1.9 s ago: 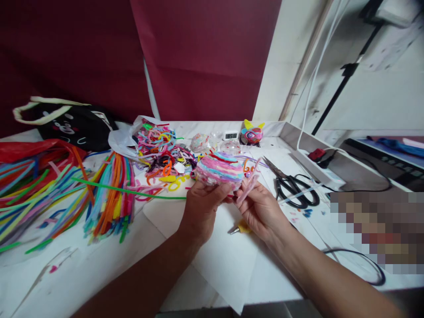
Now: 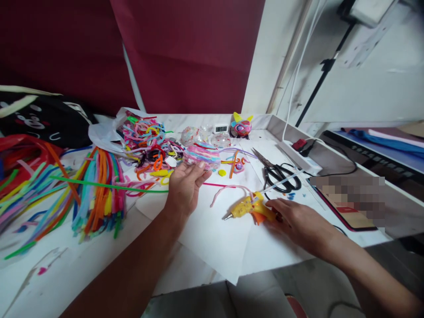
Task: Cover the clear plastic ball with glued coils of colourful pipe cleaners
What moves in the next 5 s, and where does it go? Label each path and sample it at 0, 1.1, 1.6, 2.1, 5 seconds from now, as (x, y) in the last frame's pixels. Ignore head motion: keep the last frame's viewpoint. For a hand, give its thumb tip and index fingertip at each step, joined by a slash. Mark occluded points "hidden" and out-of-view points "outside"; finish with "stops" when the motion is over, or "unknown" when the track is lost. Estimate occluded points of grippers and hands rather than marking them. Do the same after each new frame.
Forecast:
plastic ball with colourful pipe cleaner coils: (201, 157) (201, 157) (201, 155) (206, 156) (211, 157)
yellow hot glue gun: (252, 207) (258, 192) (270, 169) (259, 196) (258, 201)
left hand: (207, 162)/(199, 162) (204, 162)/(197, 162) (204, 161)/(199, 159) (211, 163)/(206, 160) (217, 166)/(211, 163)
right hand: (269, 217)/(264, 208) (290, 208)/(276, 194) (256, 187)/(263, 180) (248, 206)/(258, 191) (251, 208)/(257, 193)

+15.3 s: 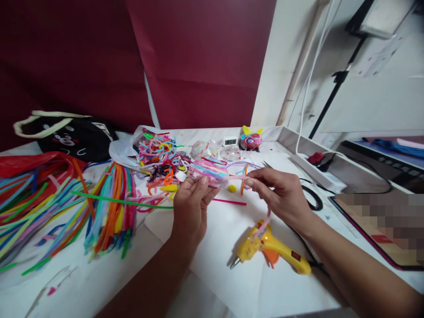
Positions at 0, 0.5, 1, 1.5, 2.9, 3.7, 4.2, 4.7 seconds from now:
plastic ball with colourful pipe cleaner coils: (209, 172) (216, 175) (217, 176) (217, 175) (220, 177) (222, 179) (223, 181) (224, 183)
light pink pipe cleaner: (266, 196) (239, 183) (231, 185) (226, 186) (225, 192) (226, 194) stops
left hand: (210, 176)/(206, 174) (216, 179)/(213, 179) (216, 180)/(215, 179) (218, 180)/(216, 178) (225, 185)/(214, 185) (222, 185)/(216, 181) (221, 185)/(216, 184) (220, 185)/(215, 188)
right hand: (247, 183)/(245, 182) (246, 194)/(241, 190) (245, 197)/(233, 186) (242, 201)/(230, 188) (236, 205)/(227, 190) (239, 204)/(229, 192) (241, 205)/(231, 192) (243, 204)/(233, 194)

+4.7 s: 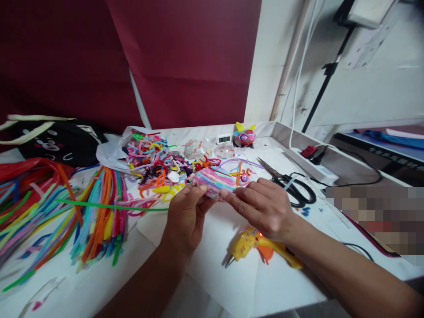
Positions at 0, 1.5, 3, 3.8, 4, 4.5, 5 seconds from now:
light pink pipe cleaner: (215, 195) (217, 191) (216, 191) (218, 193) (219, 194) (222, 211) (220, 210)
left hand: (210, 184)/(204, 188) (199, 184)/(197, 183) (197, 184)/(195, 182) (201, 183)/(199, 179) (205, 183)/(203, 183) (215, 187)/(209, 182) (213, 186)/(210, 185)
right hand: (234, 203)/(223, 194) (236, 204)/(226, 194) (235, 201)/(226, 192) (232, 202)/(225, 194) (230, 203)/(228, 200) (231, 208)/(232, 207) (230, 207)/(232, 209)

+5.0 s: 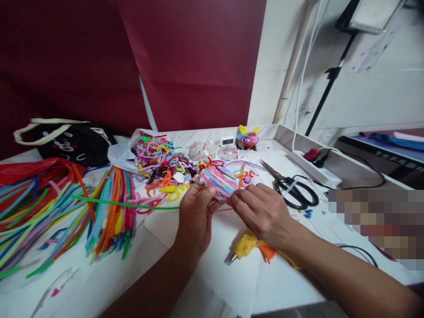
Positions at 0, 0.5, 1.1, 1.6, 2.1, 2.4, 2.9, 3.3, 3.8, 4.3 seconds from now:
plastic ball with colourful pipe cleaner coils: (218, 182) (218, 183) (220, 182) (221, 181) (216, 178) (210, 173) (207, 171) (210, 171) (218, 173) (221, 175)
light pink pipe cleaner: (224, 208) (224, 214) (225, 218) (225, 215) (229, 207) (223, 202) (216, 198) (220, 196) (228, 199) (230, 203)
yellow hot glue gun: (254, 244) (254, 244) (254, 244) (254, 244) (254, 244) (262, 240) (272, 214) (281, 175) (277, 183) (276, 186)
left hand: (217, 186)/(215, 185) (215, 187)/(211, 189) (230, 192)/(221, 186) (229, 191)/(218, 185) (222, 184)/(209, 178) (219, 185)/(206, 173) (218, 185)/(206, 173) (223, 189)/(211, 175) (231, 195)/(219, 180) (233, 196)/(224, 182)
right hand: (233, 205)/(235, 208) (230, 207)/(233, 209) (231, 206)/(233, 209) (230, 203)/(230, 206) (281, 234)/(276, 229) (276, 253)/(280, 251) (295, 234)/(280, 210) (274, 194)/(279, 184) (273, 200)/(280, 187) (274, 204)/(281, 189)

